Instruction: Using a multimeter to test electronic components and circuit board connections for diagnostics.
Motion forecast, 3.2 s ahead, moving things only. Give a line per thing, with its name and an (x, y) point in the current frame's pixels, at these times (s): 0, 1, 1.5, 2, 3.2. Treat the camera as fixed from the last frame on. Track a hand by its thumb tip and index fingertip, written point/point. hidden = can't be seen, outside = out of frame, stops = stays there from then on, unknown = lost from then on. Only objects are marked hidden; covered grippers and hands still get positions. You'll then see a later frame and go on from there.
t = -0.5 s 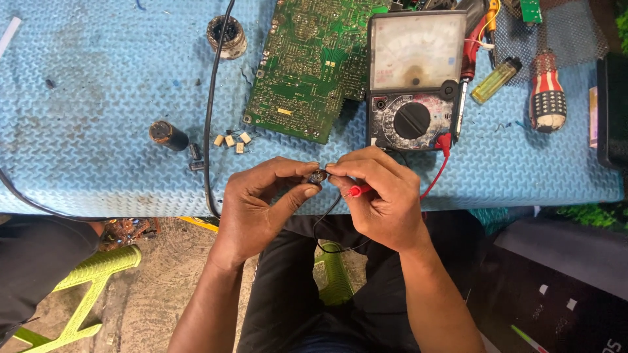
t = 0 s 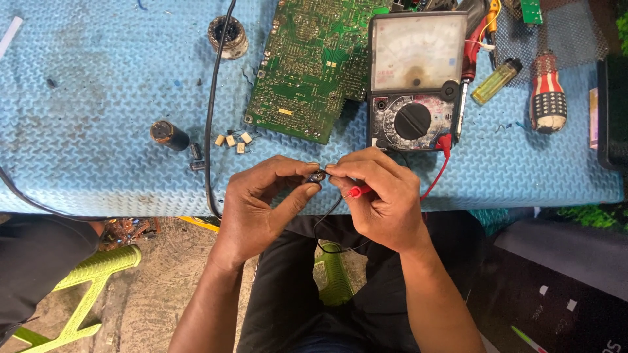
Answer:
red multimeter probe: (359, 190) (351, 181) (343, 179) (344, 178) (346, 184)
right hand: (332, 173)/(331, 175) (346, 183)/(329, 166) (333, 178)/(327, 174) (332, 175)/(326, 174) (328, 187)/(328, 177)

